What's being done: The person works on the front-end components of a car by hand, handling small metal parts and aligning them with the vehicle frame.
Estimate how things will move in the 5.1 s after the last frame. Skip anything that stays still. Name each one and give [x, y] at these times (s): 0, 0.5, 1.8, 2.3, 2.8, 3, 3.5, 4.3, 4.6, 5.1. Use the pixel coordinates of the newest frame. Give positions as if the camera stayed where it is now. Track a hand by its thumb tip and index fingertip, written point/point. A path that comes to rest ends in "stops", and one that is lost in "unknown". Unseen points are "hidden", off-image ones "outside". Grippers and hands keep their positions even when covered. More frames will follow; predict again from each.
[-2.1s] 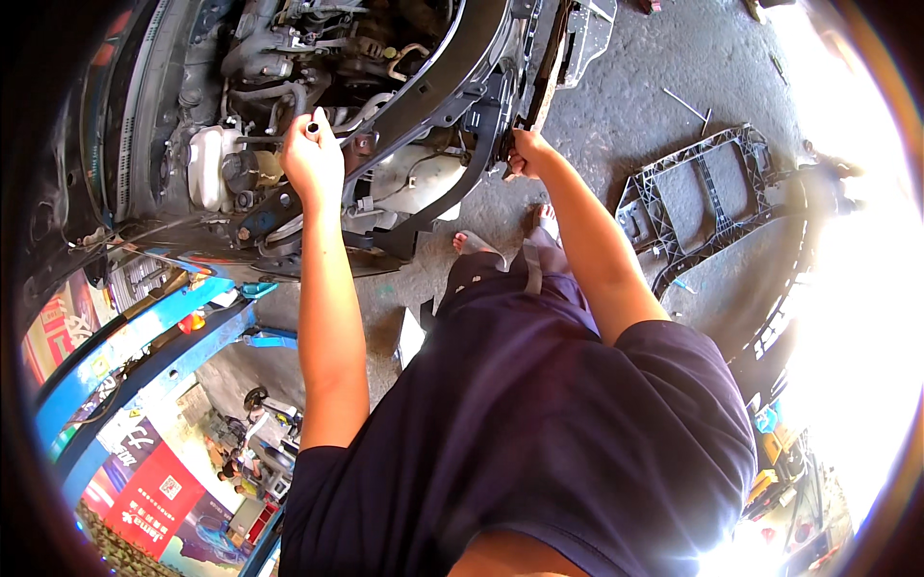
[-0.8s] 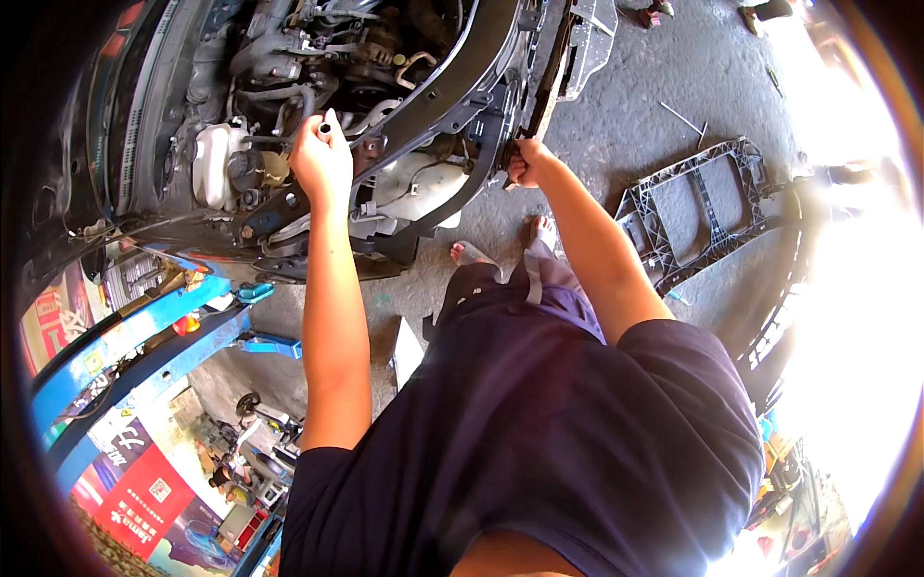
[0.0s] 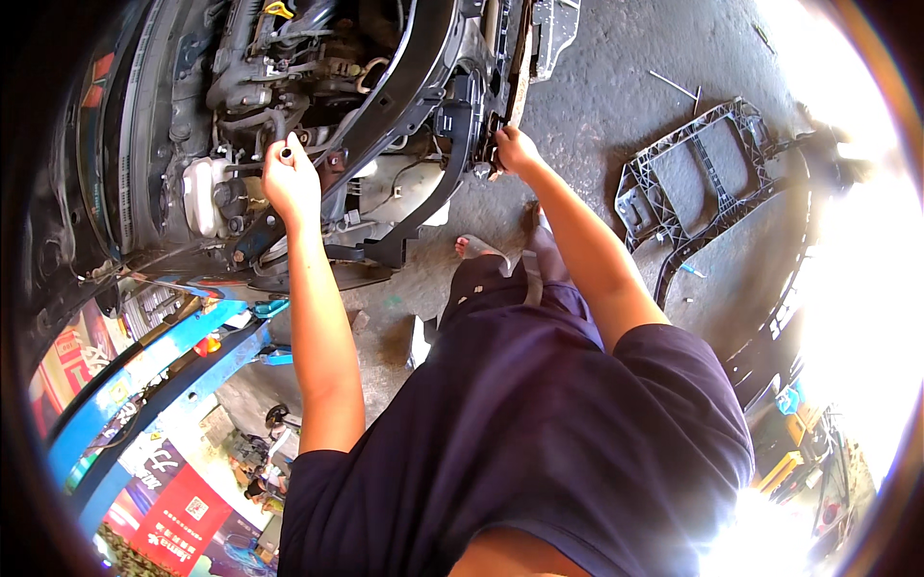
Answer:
metal socket: [286, 154] [289, 159] [475, 231] [685, 125] outside outside hidden hidden hidden hidden
left hand: [294, 135]/[294, 150] [294, 140]/[294, 154] [449, 194]/[493, 182] [692, 93]/[715, 109] outside outside unknown
right hand: [496, 134]/[497, 142] [486, 132]/[482, 140] [522, 217]/[511, 198] [702, 135]/[704, 118] outside unknown

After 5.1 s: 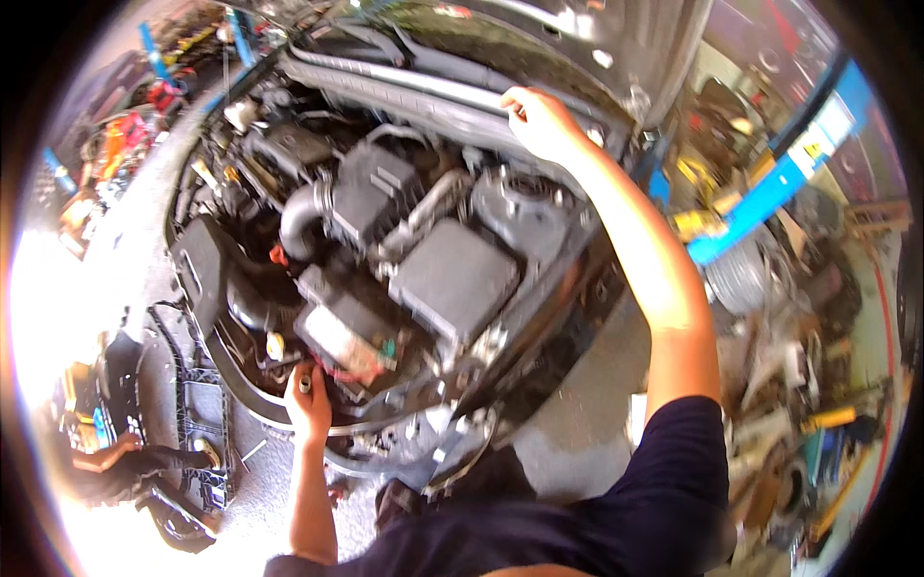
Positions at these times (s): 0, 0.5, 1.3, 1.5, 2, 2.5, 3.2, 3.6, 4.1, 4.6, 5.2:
metal socket: [305, 384] [302, 400] [295, 395] [294, 398] [296, 409] [296, 390] outside outside hidden hidden hidden
left hand: [315, 370]/[315, 367] [303, 386]/[302, 383] [299, 385]/[295, 382] [299, 389]/[296, 386] [300, 395]/[294, 393] [297, 377]/[292, 374] outside outside outside [196, 467]/[195, 467] [173, 411]/[170, 405]
right hand: [514, 113]/[509, 105] [441, 70]/[427, 68] [449, 86]/[435, 82] [445, 73]/[434, 72] [431, 86]/[427, 86] [417, 92]/[414, 88] [335, 532]/[332, 528] [320, 454]/[319, 452] [333, 436]/[332, 436] [354, 447]/[362, 440] [342, 453]/[347, 450]

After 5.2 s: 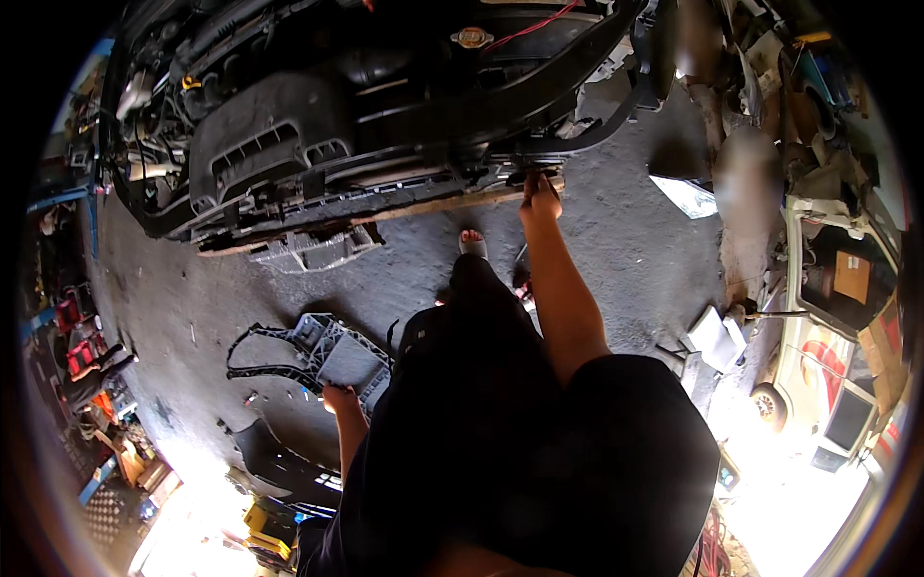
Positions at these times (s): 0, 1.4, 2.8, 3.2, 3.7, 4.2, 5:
left hand: [340, 381]/[332, 380] [319, 340]/[314, 337] [326, 341]/[323, 336] [324, 339]/[321, 331] stops

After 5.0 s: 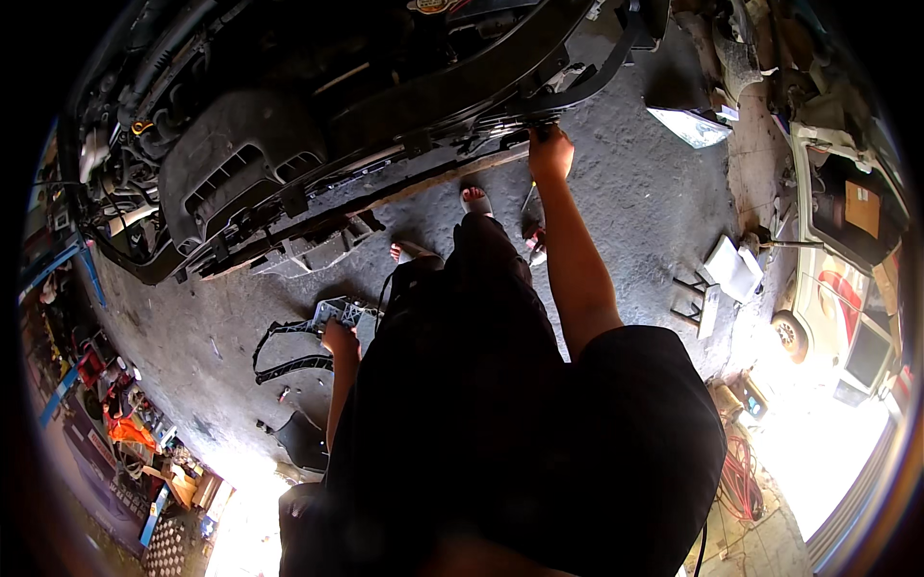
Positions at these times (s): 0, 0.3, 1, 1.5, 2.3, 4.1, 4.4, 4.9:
metal socket: hidden hidden hidden hidden hidden [358, 326] [358, 321] [293, 349]
left hand: [344, 327]/[342, 324] [345, 324]/[345, 323] [343, 319]/[346, 324] [336, 311]/[337, 318] [337, 319]/[340, 319] [363, 325]/[358, 319] [349, 315]/[352, 309] [297, 347]/[297, 326]
right hand: [531, 129]/[542, 131] [529, 130]/[541, 129] [531, 128]/[542, 129] [531, 130]/[539, 131] [530, 128]/[537, 128] [537, 136]/[540, 131] [508, 170]/[509, 147] [309, 345]/[295, 340]

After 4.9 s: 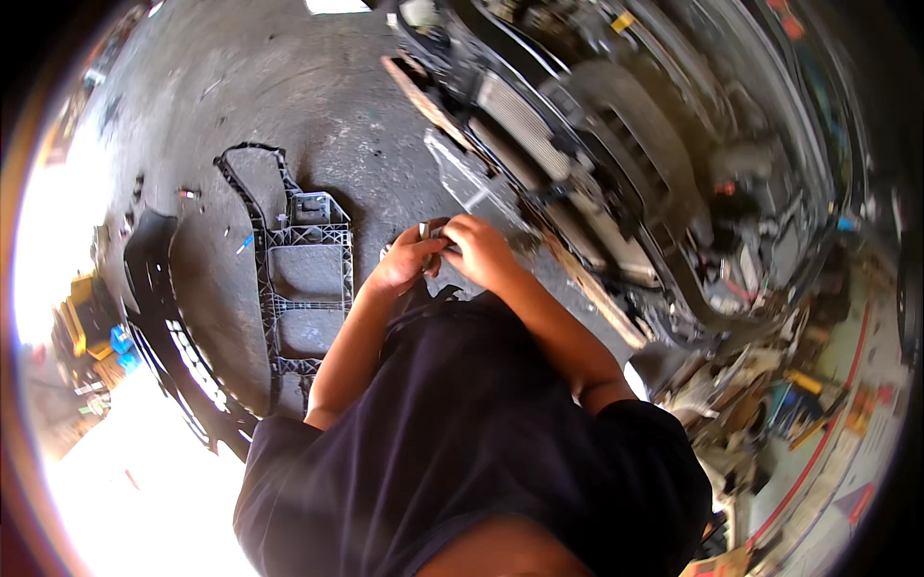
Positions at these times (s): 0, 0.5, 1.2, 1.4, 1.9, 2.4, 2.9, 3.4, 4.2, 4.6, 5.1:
metal socket: [424, 234] [304, 188] outside outside outside outside outside outside outside outside outside
small dark bolt: [440, 237] [315, 180] [382, 32] [381, 42] [375, 68] [403, 59] [407, 60] [408, 64] hidden hidden hidden
left hand: [443, 242]/[456, 229] [315, 183]/[327, 185] outside outside outside outside outside outside outside outside outside
right hand: [445, 253]/[445, 235] [324, 190]/[316, 176] [383, 34]/[383, 38] [382, 42]/[384, 48] [368, 68]/[370, 74] [397, 58]/[400, 63] [400, 62]/[406, 66] [402, 65]/[409, 70] [424, 118]/[431, 112] [433, 114]/[438, 108] [430, 114]/[431, 107]

